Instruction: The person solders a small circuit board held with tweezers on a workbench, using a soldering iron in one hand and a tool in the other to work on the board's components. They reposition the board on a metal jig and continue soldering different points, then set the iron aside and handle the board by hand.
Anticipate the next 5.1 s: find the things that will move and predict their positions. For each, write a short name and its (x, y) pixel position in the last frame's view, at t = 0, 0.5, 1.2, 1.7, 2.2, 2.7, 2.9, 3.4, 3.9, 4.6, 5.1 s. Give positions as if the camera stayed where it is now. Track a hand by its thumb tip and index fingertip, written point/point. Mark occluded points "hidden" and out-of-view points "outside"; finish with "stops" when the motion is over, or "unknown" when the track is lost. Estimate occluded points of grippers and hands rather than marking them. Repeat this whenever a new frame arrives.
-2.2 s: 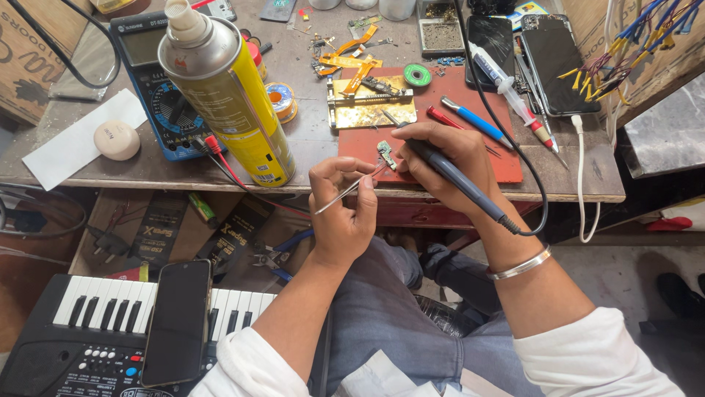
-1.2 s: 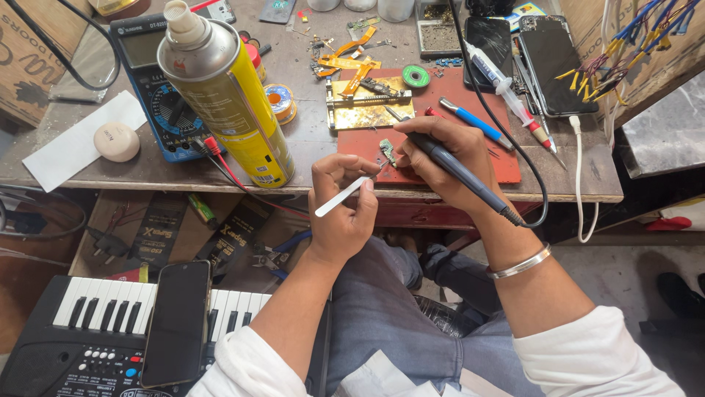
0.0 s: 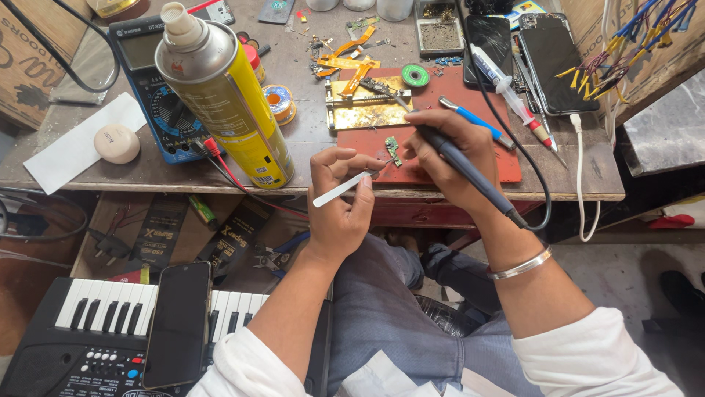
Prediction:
blue-grey soldering iron: (460, 161) (498, 167) (491, 169) (489, 169) (488, 166) (488, 167) (484, 168) (475, 171) stops
silver tweezers: (347, 185) (345, 183) (338, 185) (338, 184) (339, 186) (338, 185) (335, 187) (325, 189) stops
left hand: (365, 177)/(349, 153) (363, 176)/(351, 165) (357, 177)/(350, 174) (358, 179)/(352, 178) (360, 180)/(350, 181) (358, 180)/(349, 181) (355, 181)/(346, 181) (346, 183)/(338, 183) stops
right hand: (415, 138)/(409, 118) (437, 148)/(430, 138) (432, 163)/(431, 156) (432, 163)/(429, 155) (429, 161)/(428, 154) (431, 161)/(430, 154) (429, 161)/(426, 154) (416, 171)/(416, 157) stops

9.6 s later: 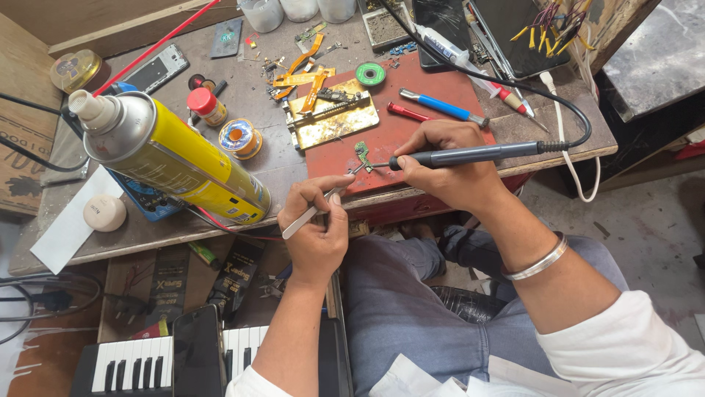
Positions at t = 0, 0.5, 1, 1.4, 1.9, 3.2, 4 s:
left hand: (335, 195)/(323, 204) (335, 193)/(321, 204) (334, 195)/(321, 205) (333, 196)/(319, 202) (333, 197)/(318, 199) (331, 193)/(313, 195) (333, 192)/(312, 194)

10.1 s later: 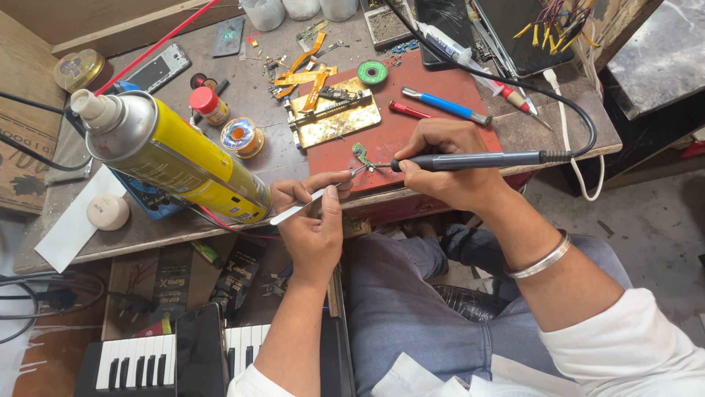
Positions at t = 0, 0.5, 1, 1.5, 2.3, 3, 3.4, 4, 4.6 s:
blue-grey soldering iron: (466, 162) (467, 160) (467, 161) (465, 164) (467, 162) (473, 158) (474, 157) (469, 164) (487, 218)
silver tweezers: (311, 198) (311, 199) (310, 198) (311, 198) (310, 197) (312, 202) (307, 205) (309, 215) (306, 242)
left hand: (331, 188)/(307, 196) (331, 188)/(306, 196) (330, 188)/(307, 195) (331, 186)/(307, 195) (330, 186)/(306, 195) (331, 191)/(303, 192) (325, 195)/(299, 189) (328, 202)/(302, 198) (325, 231)/(296, 230)
right hand: (405, 167)/(407, 160) (408, 164)/(410, 157) (407, 164)/(407, 156) (407, 168)/(409, 161) (407, 166)/(409, 158) (413, 157)/(411, 152) (412, 156)/(411, 152) (403, 167)/(403, 143) (401, 202)/(412, 185)

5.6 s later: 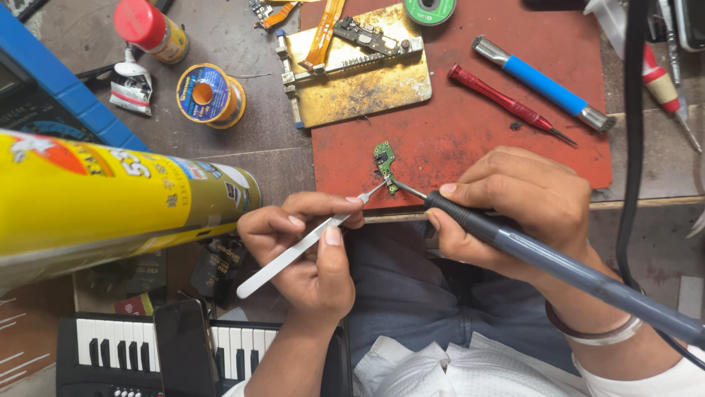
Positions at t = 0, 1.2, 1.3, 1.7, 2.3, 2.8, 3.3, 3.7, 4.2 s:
blue-grey soldering iron: (545, 258) outside outside outside outside outside stops
silver tweezers: (305, 244) (336, 164) (339, 165) (343, 166) (342, 162) (339, 166) stops
small green circuit board: (386, 165) (386, 165) (386, 165) (386, 165) (386, 165) (386, 165) (395, 154) (409, 144) (410, 144)
left hand: (332, 225)/(294, 224) (360, 153)/(335, 146) (363, 154)/(338, 146) (366, 154)/(343, 146) (366, 154)/(341, 145) (364, 154)/(338, 146) (360, 158)/(331, 147) (354, 157)/(324, 147) (358, 156)/(331, 148)
right hand: (431, 209)/(453, 192) outside outside outside outside outside (402, 148)/(410, 115) (424, 131)/(432, 108) (425, 117)/(431, 99)

